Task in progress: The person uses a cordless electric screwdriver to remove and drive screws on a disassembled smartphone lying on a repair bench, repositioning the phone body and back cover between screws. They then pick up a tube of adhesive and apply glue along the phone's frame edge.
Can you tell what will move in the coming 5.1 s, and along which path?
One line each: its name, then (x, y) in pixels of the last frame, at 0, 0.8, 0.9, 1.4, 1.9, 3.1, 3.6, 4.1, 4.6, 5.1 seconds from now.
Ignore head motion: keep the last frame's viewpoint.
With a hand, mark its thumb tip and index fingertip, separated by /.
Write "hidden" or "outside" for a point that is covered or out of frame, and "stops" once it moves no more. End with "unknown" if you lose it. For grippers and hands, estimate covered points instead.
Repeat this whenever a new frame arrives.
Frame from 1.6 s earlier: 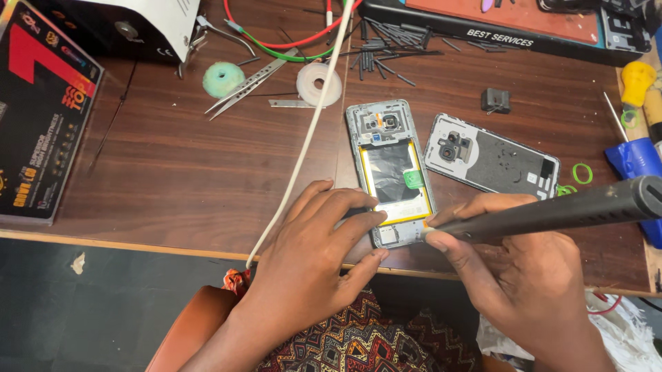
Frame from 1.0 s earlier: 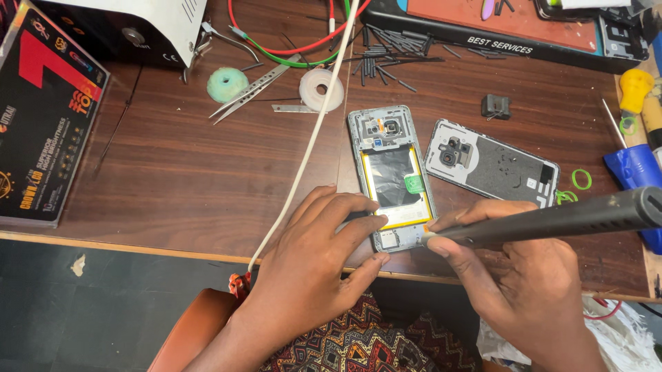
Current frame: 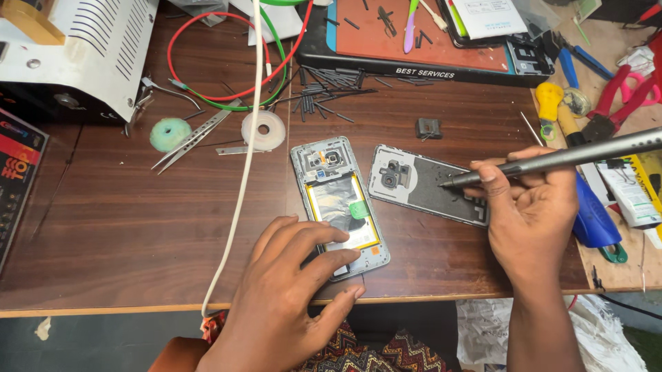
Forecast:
grey pen-style electric screwdriver: (564, 159) (534, 217) (529, 217) (525, 223) (516, 229) (440, 259) (447, 261) (451, 266) (443, 264) (416, 268)
left hand: (357, 293)/(352, 258) (416, 252)/(408, 244) (411, 253)/(404, 245) (402, 250)/(400, 245) (395, 254)/(394, 246) (328, 299)/(319, 282) (331, 305)/(323, 296) (334, 303)/(327, 297) (333, 298)/(323, 292) (308, 305)/(295, 261)
right hand: (488, 169)/(515, 161) (511, 218)/(516, 208) (505, 219)/(512, 208) (515, 221)/(525, 213) (496, 226)/(516, 216) (397, 259)/(429, 242) (422, 264)/(439, 253) (427, 269)/(445, 257) (415, 269)/(437, 255) (359, 276)/(391, 254)

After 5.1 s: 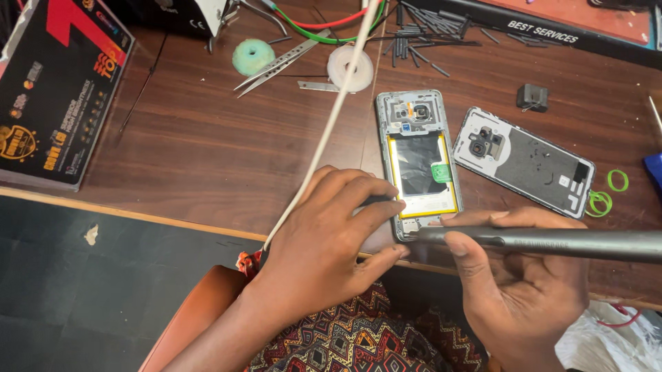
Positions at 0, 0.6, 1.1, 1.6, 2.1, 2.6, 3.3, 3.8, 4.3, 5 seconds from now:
grey pen-style electric screwdriver: (543, 241) (531, 222) (523, 210) (507, 225) outside outside outside outside outside (596, 264)
opened smartphone body with exposed battery: (419, 165) (416, 165) (414, 166) (427, 162) (449, 161) (456, 170) (452, 164) (452, 164) (452, 164) (431, 177)
left hand: (400, 256)/(396, 208) (392, 255)/(389, 214) (392, 256)/(388, 214) (405, 250)/(408, 204) (468, 218)/(472, 163) (494, 226)/(487, 175) (547, 208)/(547, 196) (537, 212)/(534, 199) (511, 215)/(515, 203) (410, 196)/(428, 169)
right hand: (463, 238)/(511, 220) (419, 241)/(445, 216) (414, 239)/(434, 216) (422, 244)/(437, 221) outside outside outside (659, 205)/outside (631, 196)/(645, 191) (514, 255)/(564, 240)

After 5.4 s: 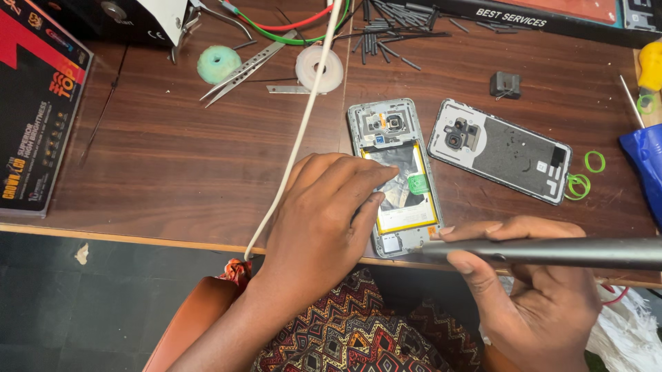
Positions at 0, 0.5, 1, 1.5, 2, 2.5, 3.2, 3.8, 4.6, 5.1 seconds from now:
grey pen-style electric screwdriver: (553, 252) (532, 282) (516, 272) (506, 288) outside outside (611, 165) (608, 173) (618, 195) (601, 203)
opened smartphone body with exposed battery: (395, 178) (392, 179) (401, 176) (411, 175) (403, 199) (405, 210) (441, 216) stops
left hand: (378, 201)/(388, 171) (373, 203)/(383, 166) (396, 165)/(349, 75) (428, 159)/(381, 71) (409, 208)/(359, 117) (406, 244)/(358, 149) (491, 203)/(493, 177) (489, 218)/(476, 179) (459, 214)/(445, 191) (435, 221)/(424, 191)
right hand: (464, 251)/(501, 231) (413, 270)/(444, 246) (417, 267)/(443, 249) (429, 269)/(455, 245) (653, 139)/outside (649, 130)/outside (593, 168)/(576, 159) (588, 175)/(574, 159) (570, 194)/(599, 175) (546, 203)/(576, 186)

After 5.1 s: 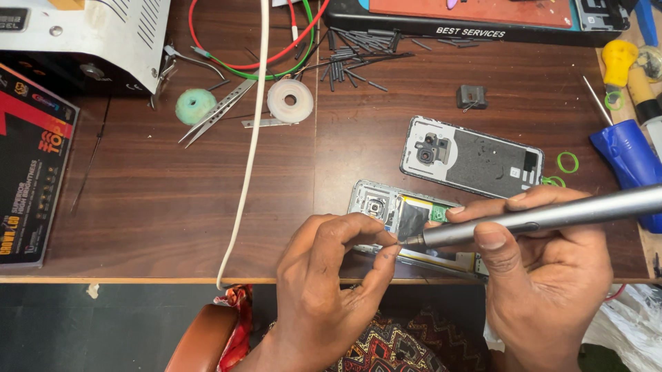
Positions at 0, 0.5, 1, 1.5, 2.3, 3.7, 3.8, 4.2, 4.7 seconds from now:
grey pen-style electric screwdriver: (538, 220) (530, 233) (513, 241) (473, 232) (453, 230) (661, 149) outside outside (577, 200)
opened smartphone body with exposed battery: (419, 230) (419, 230) (419, 230) (419, 230) (409, 227) (429, 231) (438, 232) (444, 231) (431, 233)
left hand: (391, 247)/(372, 222) (382, 252)/(361, 230) (373, 255)/(357, 227) (343, 273)/(313, 209) (331, 264)/(314, 211) (361, 263)/(341, 212) (370, 265)/(352, 215) (375, 241)/(366, 215) (431, 248)/(417, 223)
right hand: (488, 223)/(517, 203) (478, 235)/(514, 213) (455, 238)/(494, 220) (391, 246)/(421, 219) (374, 245)/(399, 220) (519, 160)/(544, 146) (577, 134)/(616, 119) (567, 144)/(608, 130) (552, 198)/(571, 177)

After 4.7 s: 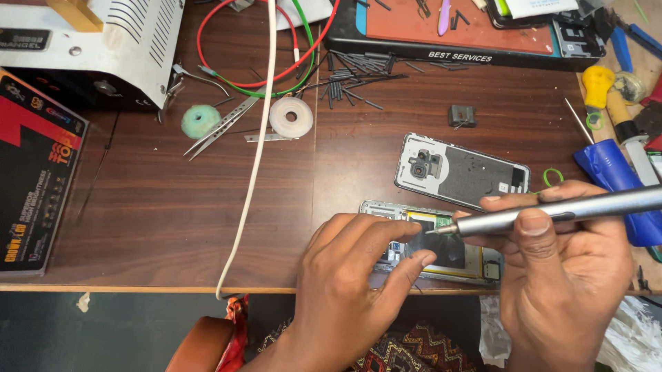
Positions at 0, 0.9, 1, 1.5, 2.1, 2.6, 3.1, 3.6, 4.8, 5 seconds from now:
grey pen-style electric screwdriver: (553, 212) (527, 224) (525, 224) (513, 217) (472, 185) (458, 184) (440, 174) (437, 179) (571, 189) (554, 193)
opened smartphone body with exposed battery: (428, 244) (428, 244) (428, 244) (428, 244) (414, 240) (413, 241) (416, 241) (416, 241) (427, 243) (427, 243)
left hand: (422, 256)/(409, 232) (398, 250)/(392, 242) (396, 251)/(390, 244) (383, 259)/(359, 208) (363, 276)/(330, 206) (359, 277)/(332, 209) (359, 278)/(332, 210) (362, 275)/(337, 207) (413, 239)/(407, 214) (422, 243)/(415, 222)
right hand: (531, 210)/(548, 191) (493, 220)/(519, 205) (489, 220)/(516, 207) (453, 216)/(487, 200) (392, 204)/(417, 182) (373, 211)/(392, 186) (362, 212)/(378, 184) (363, 217)/(374, 190) (536, 193)/(543, 180) (520, 198)/(528, 185)

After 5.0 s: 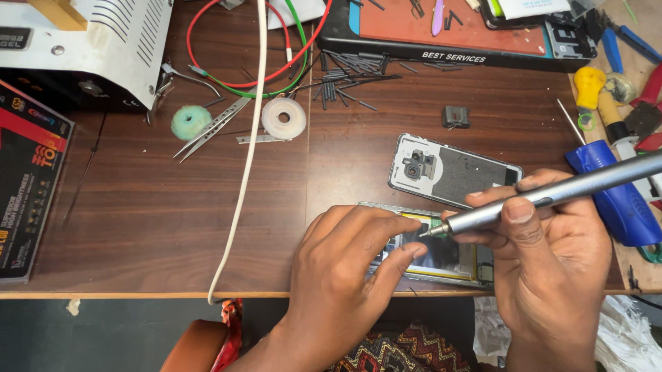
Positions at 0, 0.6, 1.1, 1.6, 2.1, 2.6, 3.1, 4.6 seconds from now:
grey pen-style electric screwdriver: (548, 196) (534, 203) (529, 206) (526, 208) (507, 216) (517, 234) (507, 232) (475, 203)
left hand: (417, 248)/(410, 227) (409, 251)/(399, 243) (405, 254)/(393, 246) (405, 259)/(398, 254) (403, 266)/(397, 263) (387, 265)/(380, 265) (380, 271)/(354, 235) (336, 253)/(332, 243)
right hand: (515, 202)/(523, 188) (501, 209)/(510, 200) (494, 213)/(499, 198) (506, 214)/(497, 202) (501, 216)/(486, 208) (488, 228)/(512, 218) (466, 223)/(505, 216) (386, 234)/(406, 209)

